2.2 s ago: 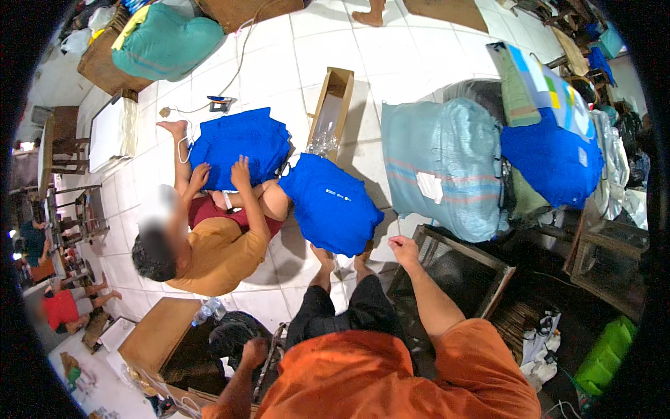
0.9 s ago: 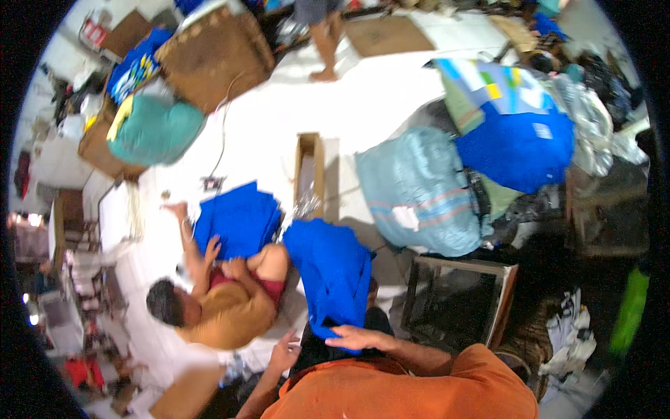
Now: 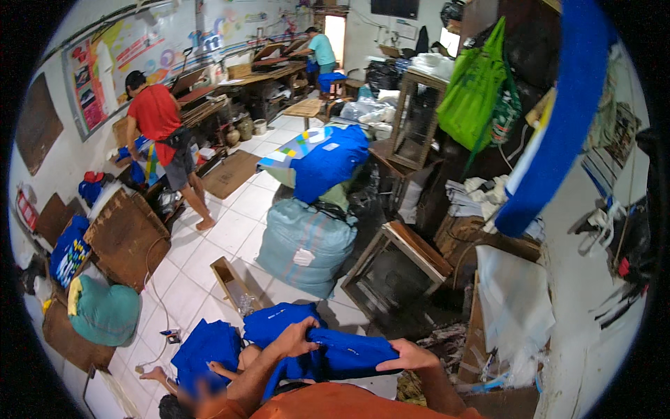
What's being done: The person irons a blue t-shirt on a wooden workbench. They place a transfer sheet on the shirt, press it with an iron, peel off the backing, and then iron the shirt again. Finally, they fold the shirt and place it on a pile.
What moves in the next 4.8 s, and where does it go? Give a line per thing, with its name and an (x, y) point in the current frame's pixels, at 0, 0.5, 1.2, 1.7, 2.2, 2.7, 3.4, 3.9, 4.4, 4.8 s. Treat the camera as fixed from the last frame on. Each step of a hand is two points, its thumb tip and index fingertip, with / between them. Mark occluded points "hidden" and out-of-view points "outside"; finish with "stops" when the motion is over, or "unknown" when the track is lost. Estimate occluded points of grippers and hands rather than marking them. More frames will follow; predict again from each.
blue t-shirt: (340, 353) (432, 352) (480, 375) (486, 418) outside outside hidden outside outside outside
left hand: (317, 346)/(316, 327) (381, 281)/(388, 273) (461, 264)/(463, 260) (507, 281)/(511, 280) (538, 285)/(543, 278) (592, 343)/(591, 340) (553, 381)/(559, 378) (423, 410)/(426, 409) (427, 398)/(427, 400) (429, 387)/(432, 387)
right hand: (376, 369)/(368, 351) (513, 364)/(519, 352) outside unknown

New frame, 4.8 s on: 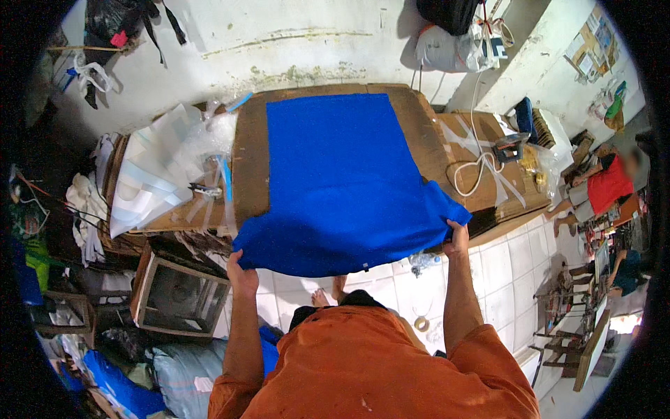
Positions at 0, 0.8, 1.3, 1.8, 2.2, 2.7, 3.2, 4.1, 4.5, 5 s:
left hand: (241, 250)/(243, 243) (257, 247)/(237, 248) (290, 222)/(276, 208) (294, 144)/(283, 131) (284, 130)/(274, 116) (297, 129)/(288, 115) (310, 126)/(303, 115) (336, 103)/(332, 105) (270, 147)/(266, 157) (286, 196)/(277, 193)
right hand: (448, 218)/(452, 209) (435, 212)/(449, 197) (385, 201)/(398, 180) (373, 127)/(377, 111) (374, 124)/(385, 105) (367, 123)/(378, 103) (375, 130)/(386, 111) (372, 156)/(383, 140) (441, 153)/(456, 153) (514, 134)/(516, 143)

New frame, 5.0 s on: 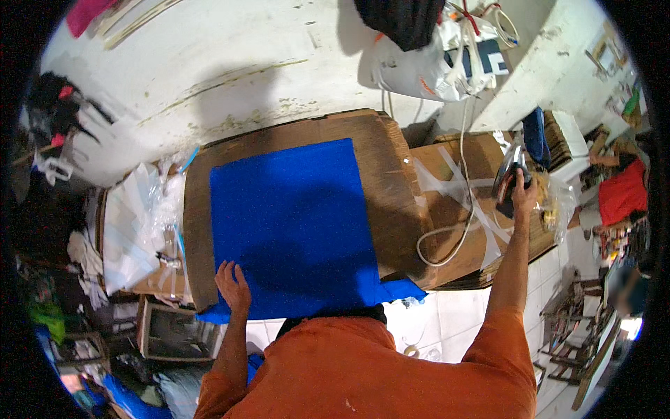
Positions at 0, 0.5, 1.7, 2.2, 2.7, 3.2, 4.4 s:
electric iron with white cord: (510, 180) (324, 201) (320, 146) (273, 178) (277, 154) (242, 189) (241, 171)
left hand: (235, 268)/(229, 263) (260, 269)/(243, 255) (263, 275)/(246, 260) (250, 272)/(231, 257) stops
right hand: (517, 171)/(520, 178) (323, 203)/(330, 185) (304, 138)/(316, 127) (265, 176)/(272, 164) (262, 146)/(274, 135) (232, 186)/(239, 174) (227, 163)/(237, 151)

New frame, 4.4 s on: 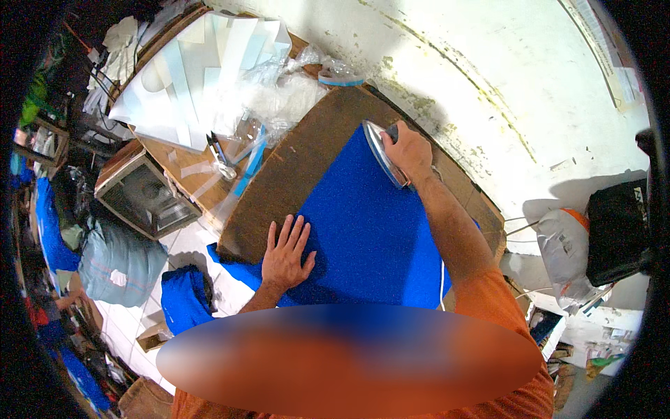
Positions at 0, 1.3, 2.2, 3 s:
electric iron with white cord: (385, 153) (455, 253) (497, 336) (501, 346)
left hand: (313, 253)/(307, 224) (296, 245)/(293, 218) (290, 248)/(286, 223) (281, 280)/(274, 255)
right hand: (384, 134)/(401, 134) (467, 237)/(476, 245) (508, 342)/(506, 339) (490, 348)/(492, 355)

